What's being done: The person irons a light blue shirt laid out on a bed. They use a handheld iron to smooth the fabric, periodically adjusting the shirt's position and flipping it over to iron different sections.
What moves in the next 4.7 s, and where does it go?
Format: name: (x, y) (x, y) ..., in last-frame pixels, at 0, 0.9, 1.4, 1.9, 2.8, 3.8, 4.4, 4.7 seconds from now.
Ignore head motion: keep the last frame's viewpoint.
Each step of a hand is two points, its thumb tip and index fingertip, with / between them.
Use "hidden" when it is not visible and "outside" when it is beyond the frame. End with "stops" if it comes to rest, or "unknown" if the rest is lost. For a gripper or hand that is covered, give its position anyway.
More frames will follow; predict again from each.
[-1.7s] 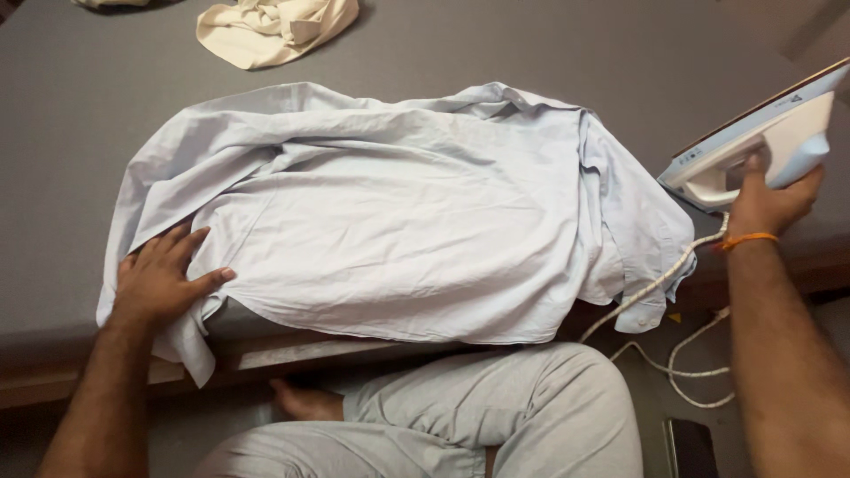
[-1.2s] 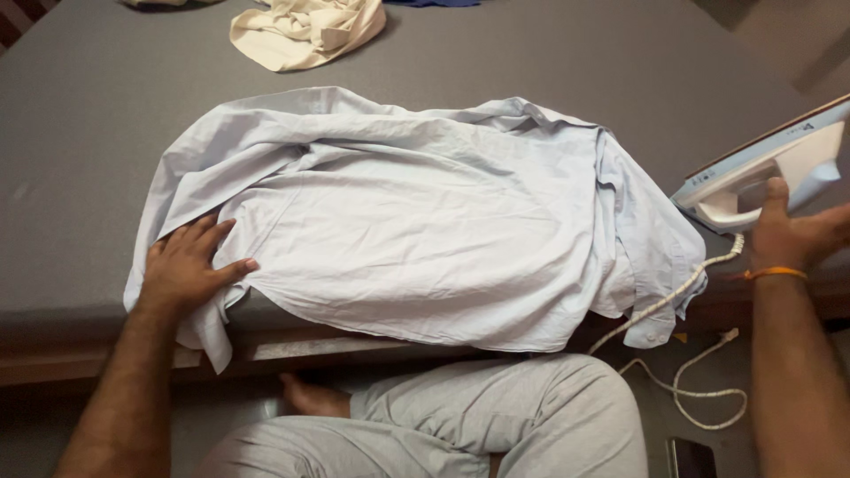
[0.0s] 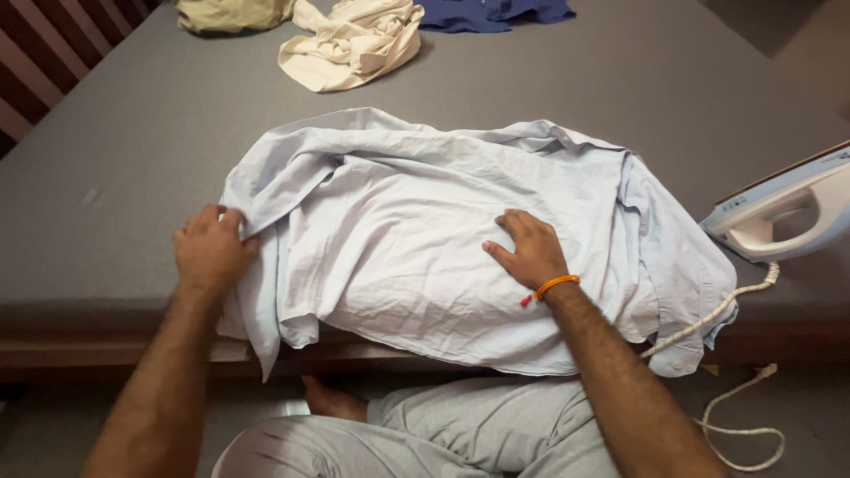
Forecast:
light blue shirt: (465, 246) (480, 257) (499, 258) (504, 254) (495, 253) (471, 272) (408, 287) (435, 261)
left hand: (258, 241)/(241, 220) (386, 229)/(392, 216) (378, 252)/(372, 245) (386, 253)/(366, 214) (379, 240)/(363, 215) (318, 226)/(301, 202) (294, 223)/(284, 204) (313, 228)/(303, 209)
right hand: (486, 246)/(500, 223) (496, 237)/(501, 223) (497, 236)/(500, 223) (480, 238)/(480, 210) (408, 258)/(419, 223) (453, 237)/(458, 215) (430, 173)/(412, 171) (561, 165)/(553, 167)

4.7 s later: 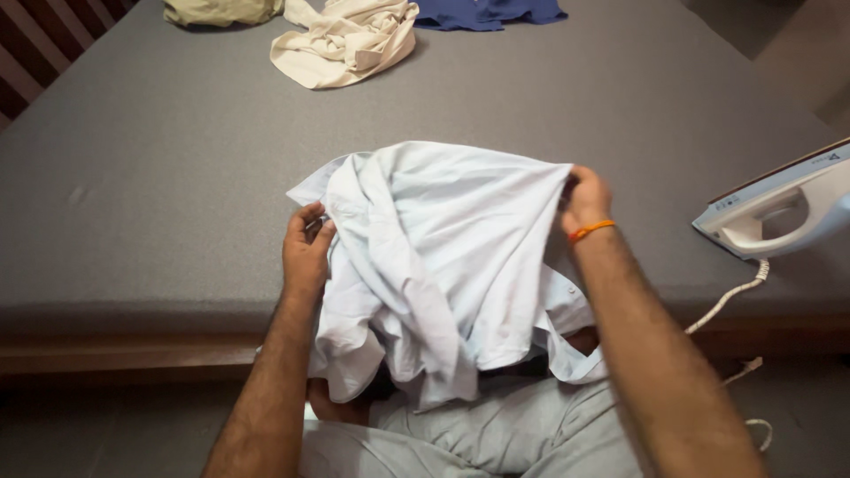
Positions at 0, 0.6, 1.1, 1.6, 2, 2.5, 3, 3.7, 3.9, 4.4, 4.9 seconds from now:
light blue shirt: (445, 259) (459, 263) (451, 287) (483, 296) (482, 298) (522, 286) (456, 242) (365, 285) (377, 293) (415, 238) (450, 272)
left hand: (331, 223)/(321, 205) (340, 227)/(330, 214) (330, 230)/(328, 213) (451, 254)/(441, 209) (435, 237)/(423, 197) (471, 239)/(463, 204) (255, 107)/(248, 113) (243, 124)/(236, 134) (276, 151)/(277, 150) (348, 169)/(300, 92) (353, 173)/(317, 72)
right hand: (572, 166)/(564, 168) (435, 264)/(430, 210) (509, 228)/(482, 213) (476, 231)/(490, 191) (495, 209)/(468, 204) (597, 214)/(638, 34) (649, 78)/(658, 23) (576, 88)/(583, 90) (567, 113)/(572, 116) (559, 92)/(641, 30) (602, 115)/(637, 33)

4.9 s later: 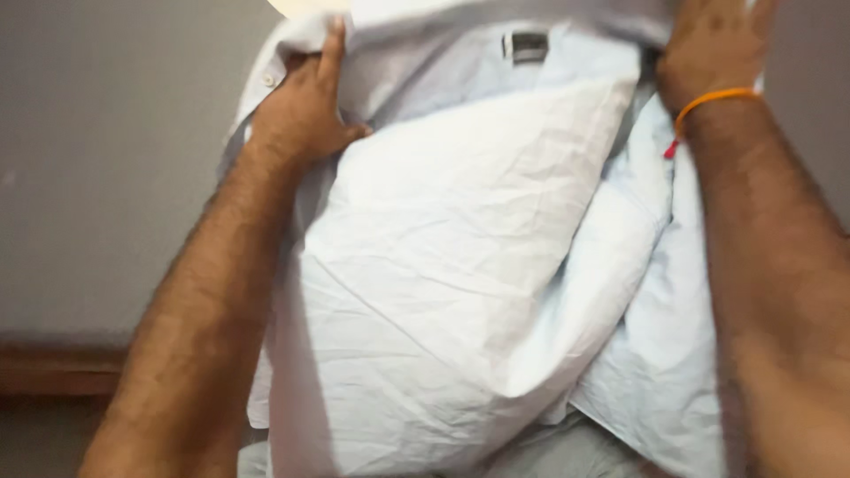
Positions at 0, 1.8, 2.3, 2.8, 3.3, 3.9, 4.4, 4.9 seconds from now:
light blue shirt: (471, 246) (457, 250) (457, 250) (457, 250) (457, 250) (457, 250) (457, 245) (445, 239)
white and blue iron: outside outside outside (570, 228) (555, 190) (533, 243) (538, 201) (563, 182)
left hand: (365, 136)/(326, 18) (348, 205)/(327, 159) (343, 205)/(323, 161) (338, 211)/(317, 166) (339, 215)/(317, 170) (336, 214)/(320, 180) (351, 207)/(320, 162) (329, 195)/(313, 145)
right hand: (642, 74)/outside outside outside (538, 218)/(562, 176) (517, 185)/(553, 154) (505, 246)/(518, 201) (504, 198)/(535, 157) (529, 174)/(561, 131)

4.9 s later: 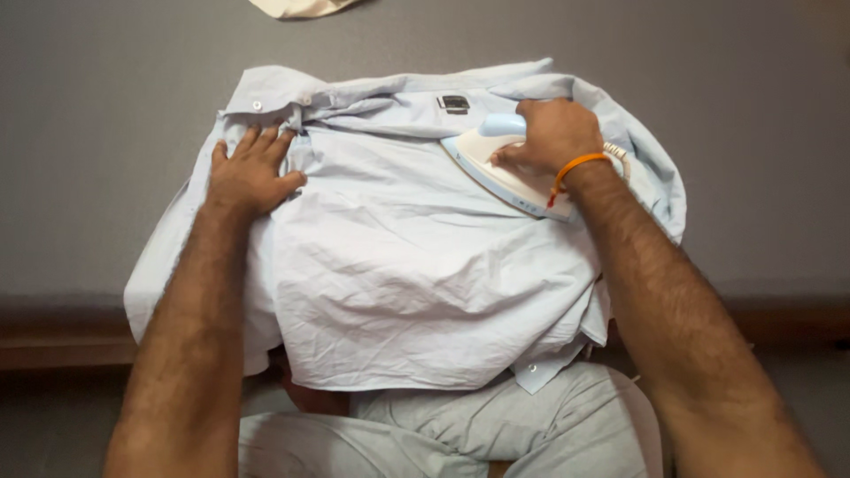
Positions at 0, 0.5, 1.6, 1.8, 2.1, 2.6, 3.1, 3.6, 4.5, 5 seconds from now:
white and blue iron: (518, 169) (495, 199) (480, 188) (432, 186) (486, 181) (509, 177) (439, 184) (535, 175) (505, 184) (507, 175)
left hand: (303, 181)/(287, 132) (312, 179)/(290, 162) (316, 197)/(301, 156) (318, 197)/(299, 159) (318, 201)/(297, 160) (319, 200)/(296, 162) (312, 196)/(294, 159) (305, 191)/(288, 161) (519, 301)/(522, 296) (337, 230)/(306, 176)
right hand: (495, 163)/(525, 123) (470, 205)/(484, 167) (452, 195)/(474, 157) (408, 195)/(431, 155) (462, 181)/(490, 145) (481, 174)/(511, 147) (408, 183)/(436, 150) (509, 161)/(548, 141) (476, 180)/(504, 151) (481, 154)/(517, 134)

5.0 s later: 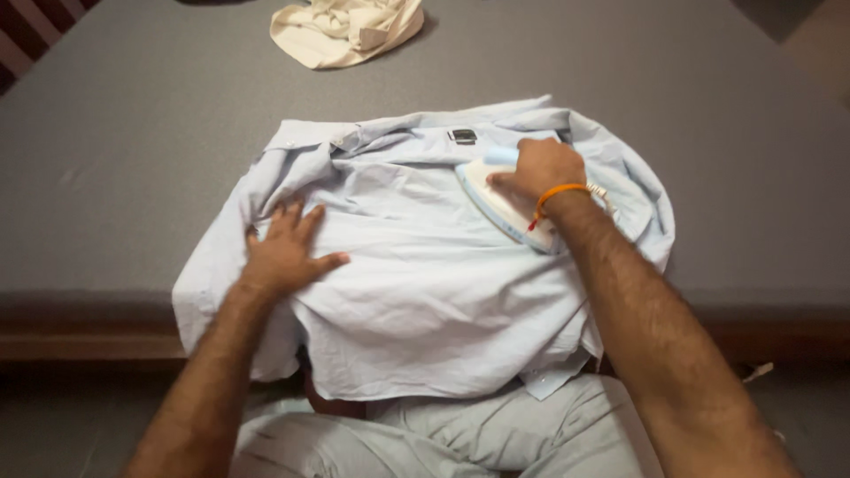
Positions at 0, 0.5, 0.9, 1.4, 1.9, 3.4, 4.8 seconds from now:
white and blue iron: (515, 202) (502, 206) (479, 233) (486, 204) (407, 227) (433, 234) (498, 213)
left hand: (351, 258)/(321, 206) (347, 271)/(317, 213) (340, 271)/(316, 224) (330, 240)/(318, 204) (309, 214)/(311, 199) (314, 224)/(304, 198) (314, 227)/(304, 198)
right hand: (488, 183)/(524, 162) (478, 206)/(497, 171) (455, 240)/(479, 203) (457, 200)/(481, 165) (391, 236)/(411, 198) (409, 226)/(431, 201) (480, 192)/(499, 168)

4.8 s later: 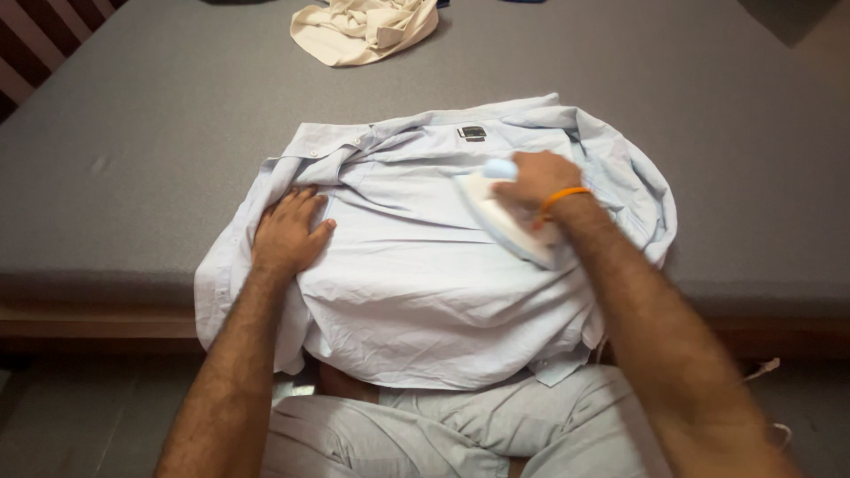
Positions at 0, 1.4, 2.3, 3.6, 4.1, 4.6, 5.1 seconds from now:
white and blue iron: (511, 212) (493, 205) (464, 225) (421, 221) (422, 212) stops
left hand: (331, 224)/(321, 196) (355, 253)/(320, 195) (324, 224)/(322, 196) (324, 225)/(319, 196) (328, 224)/(319, 179) (350, 202)/(352, 175) (352, 181)/(348, 151)
right hand: (494, 191)/(513, 168) (477, 206)/(491, 173) (447, 232)/(464, 198) (398, 213)/(413, 163) (564, 219)/(566, 190) (590, 183)/(584, 176) (590, 158)/(588, 151)

